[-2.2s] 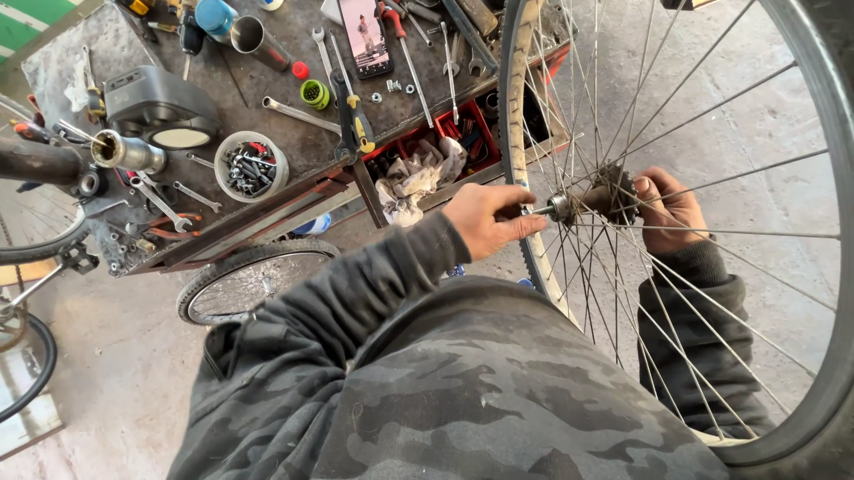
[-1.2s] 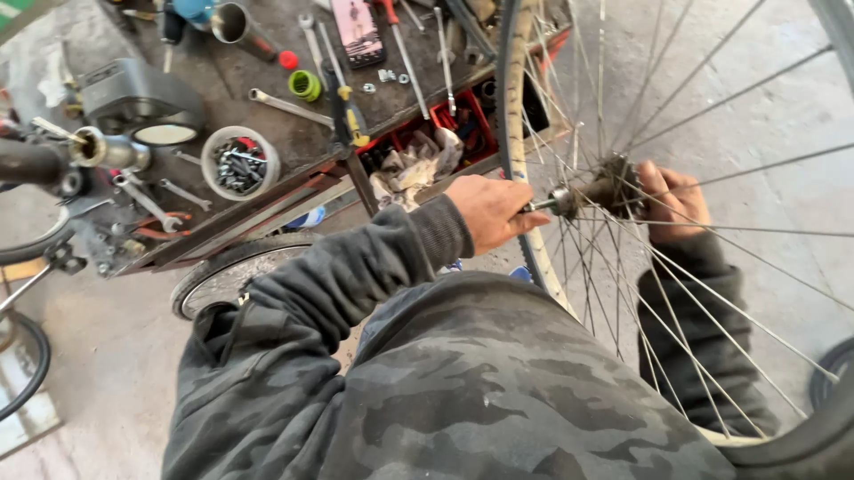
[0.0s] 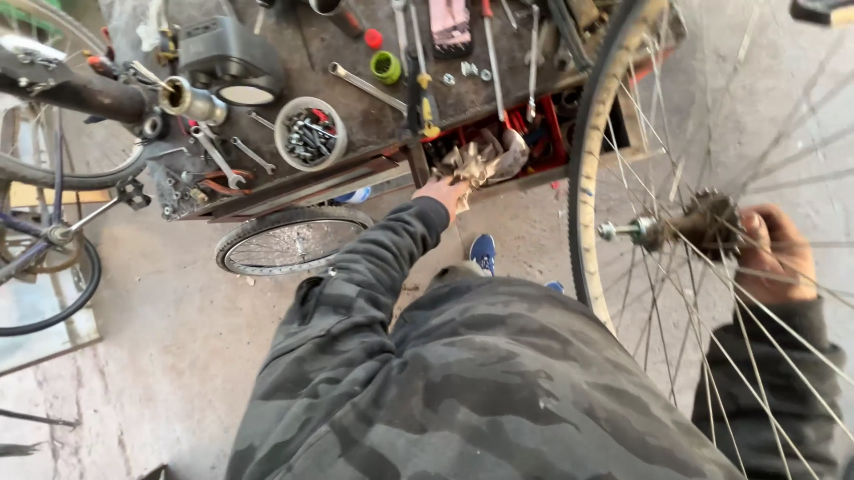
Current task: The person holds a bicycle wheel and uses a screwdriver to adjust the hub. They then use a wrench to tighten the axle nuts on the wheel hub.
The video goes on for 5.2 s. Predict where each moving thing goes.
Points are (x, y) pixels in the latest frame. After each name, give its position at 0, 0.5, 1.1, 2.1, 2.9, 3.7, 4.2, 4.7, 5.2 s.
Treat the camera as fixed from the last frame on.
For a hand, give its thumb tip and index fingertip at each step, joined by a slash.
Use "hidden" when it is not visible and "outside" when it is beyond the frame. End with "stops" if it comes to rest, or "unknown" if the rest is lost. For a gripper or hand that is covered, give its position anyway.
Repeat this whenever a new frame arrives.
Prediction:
bicycle wheel with sprocket hub: (687, 228) (695, 231) (695, 230) (686, 237) (675, 225) (675, 219) (682, 214) stops
black open-end wrench: (412, 100) (412, 100) (417, 87) (544, 223) (550, 236) (558, 236) (577, 179) (580, 175) (587, 175)
left hand: (458, 202)/(470, 178) (462, 183)/(446, 170) (416, 113)/(403, 97) (545, 225)/(546, 235) (557, 234)/(548, 254) (571, 230)/(573, 253) (586, 194)/(570, 162) (588, 191)/(572, 157) (588, 190)/(575, 156)
right hand: (753, 218)/(740, 225) (758, 222)/(746, 230) (755, 225)/(745, 225) (743, 227)/(734, 224) (731, 224)/(720, 220) (735, 208)/(721, 211) (750, 198)/(716, 204) (735, 194)/(721, 200) (748, 200)/(717, 208)

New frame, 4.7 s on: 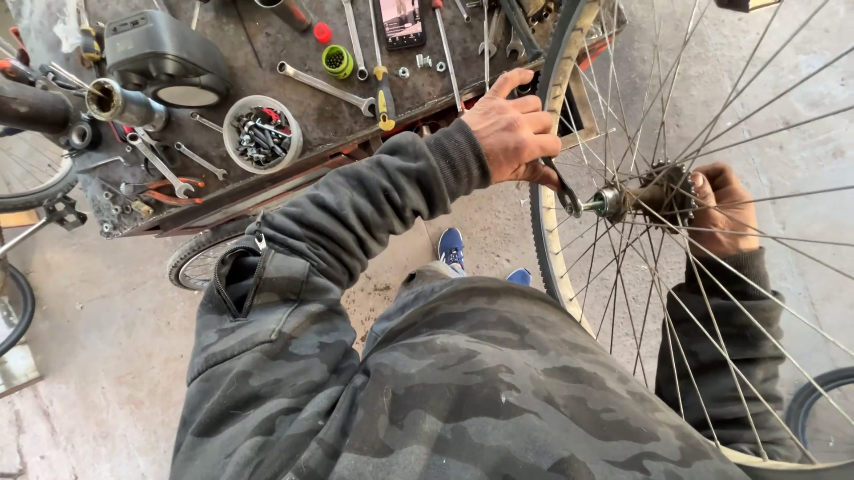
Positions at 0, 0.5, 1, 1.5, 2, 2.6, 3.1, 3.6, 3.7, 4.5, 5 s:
black open-end wrench: (551, 173) (556, 171) (551, 172) (558, 174) (552, 175) (553, 177) (548, 184) (544, 195) (541, 193) (557, 210) (559, 208)
left hand: (559, 187)/(540, 152) (558, 186)/(544, 152) (556, 188)/(544, 152) (561, 189)/(550, 152) (553, 185)/(546, 157) (555, 193)/(547, 160) (553, 197)/(538, 172) (553, 211)/(544, 191) (551, 220)/(544, 194) (591, 233)/(582, 208) (586, 235)/(583, 210)
right hand: (695, 179)/(682, 185) (708, 185)/(680, 193) (705, 179)/(681, 195) (703, 177)/(688, 182) (707, 178)/(676, 186) (705, 190)/(674, 193) (696, 177)/(663, 194) (695, 177)/(665, 185) (692, 176)/(664, 185) (697, 186)/(662, 198) (698, 192)/(673, 198)

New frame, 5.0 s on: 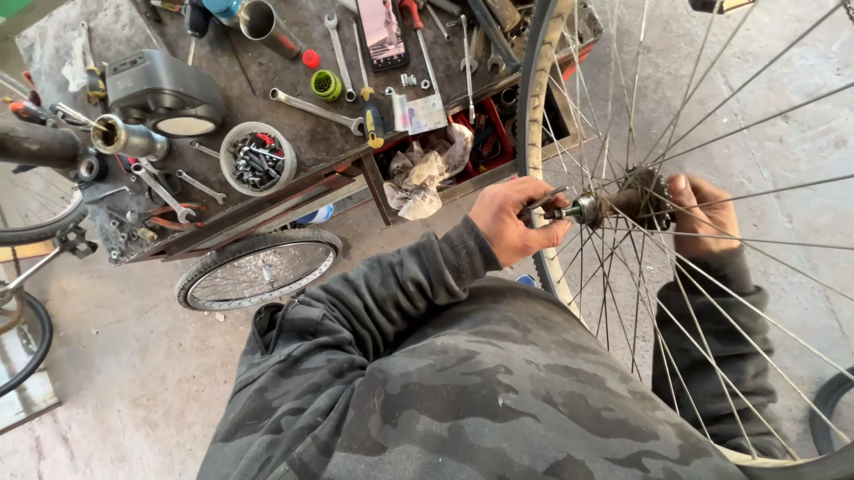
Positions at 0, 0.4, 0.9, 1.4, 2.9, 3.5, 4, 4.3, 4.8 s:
black open-end wrench: (536, 205) (541, 213) (545, 212) (551, 211) (553, 215) (546, 209) (550, 214) (550, 216) (543, 216)
right hand: (672, 181)/(651, 190) (674, 190)/(662, 196) (684, 195)/(674, 188) (683, 200)/(673, 206) (686, 192)/(671, 215) (685, 185)/(671, 204) (691, 191)/(679, 196) (685, 191)/(676, 204) (675, 182)/(664, 195)

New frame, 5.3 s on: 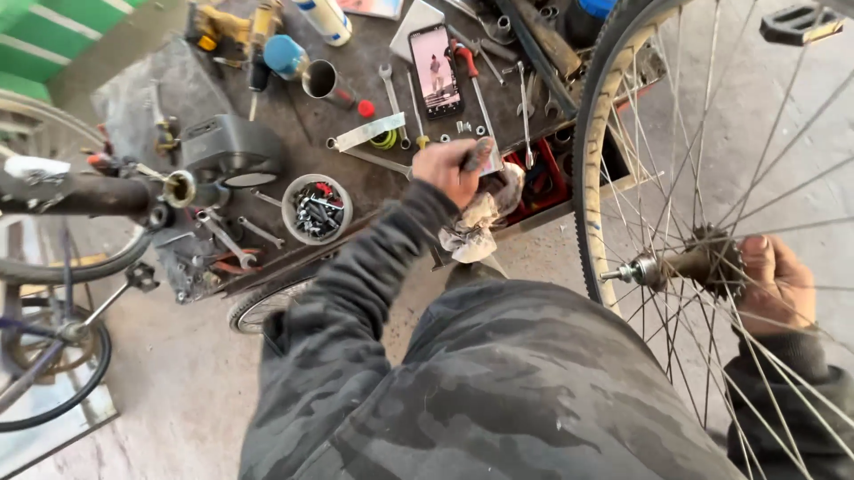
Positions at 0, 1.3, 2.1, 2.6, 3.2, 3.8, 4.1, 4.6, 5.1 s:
bicycle wheel with sprocket hub: (686, 264) (698, 284) (695, 270) (701, 272) (699, 280) (698, 280) (700, 279) (700, 278) (679, 253)
black open-end wrench: (470, 160) (498, 118) (508, 156) (488, 135) (487, 119) (513, 148) (493, 126) (485, 125) (478, 124)
left hand: (491, 158)/(487, 164) (507, 131)/(485, 141) (522, 172)/(514, 173) (497, 150)/(483, 148) (502, 133)/(483, 136) (520, 172)/(512, 149) (505, 149)/(514, 112) (516, 157)/(517, 137) (624, 254)/(621, 236)
right hand: (759, 244)/(738, 259) (770, 272)/(752, 279) (768, 259)/(746, 274) (765, 256)/(747, 271) (762, 266)/(745, 278) (763, 266)/(747, 277) (763, 264)/(746, 275) (762, 265)/(745, 275) (742, 248)/(724, 254)

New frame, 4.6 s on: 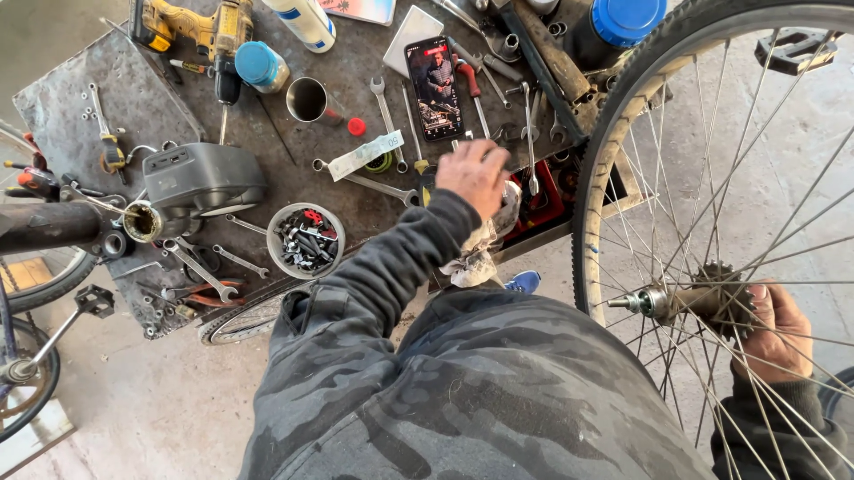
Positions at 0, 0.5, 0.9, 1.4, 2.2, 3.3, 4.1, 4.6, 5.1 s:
bicycle wheel with sprocket hub: (694, 300) (681, 292) (688, 287) (678, 293) (711, 300) (711, 309) (705, 304) stops
left hand: (505, 179)/(505, 158) (634, 312)/(628, 287) (639, 306)/(630, 278) (636, 317)/(643, 294) (676, 326)/(678, 305) (692, 342)/(698, 321) (688, 333)/(696, 310) stops
right hand: (757, 291)/(738, 298) (739, 277)/(720, 280) (741, 278)/(720, 276) (723, 294)/(715, 275) (741, 304)/(728, 277) (731, 308)/(720, 289) (735, 287)/(704, 295) (737, 289)/(706, 293) (729, 293)/(703, 293)

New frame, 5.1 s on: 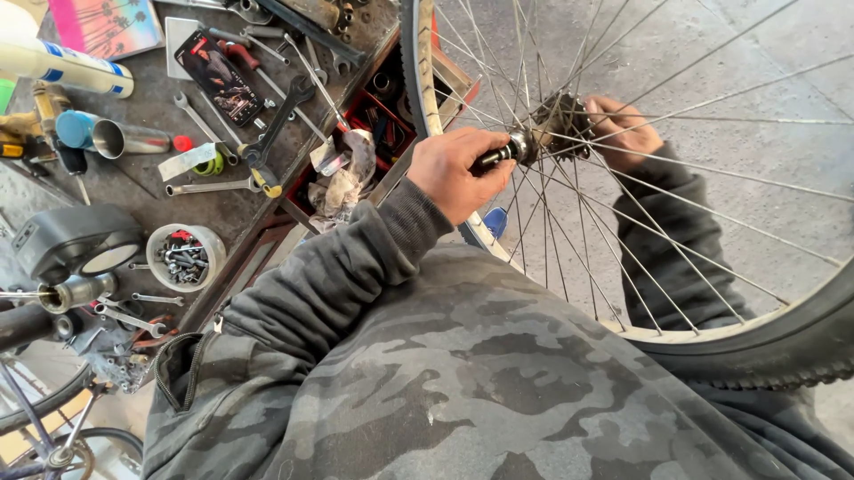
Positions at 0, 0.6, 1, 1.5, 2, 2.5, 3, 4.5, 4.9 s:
left hand: (509, 166)/(506, 140) (513, 169)/(511, 139) (513, 169)/(513, 141) (512, 169)/(512, 141) (515, 170)/(514, 141) (516, 173)/(518, 147) (509, 173)/(510, 148) (498, 177)/(495, 162) (495, 177)/(494, 162)
right hand: (586, 112)/(573, 126) (603, 105)/(590, 108) (602, 113)/(587, 114) (609, 98)/(593, 113) (608, 106)/(596, 104) (605, 110)/(595, 113) (599, 98)/(579, 122) (585, 111)/(578, 143) (588, 108)/(583, 143)

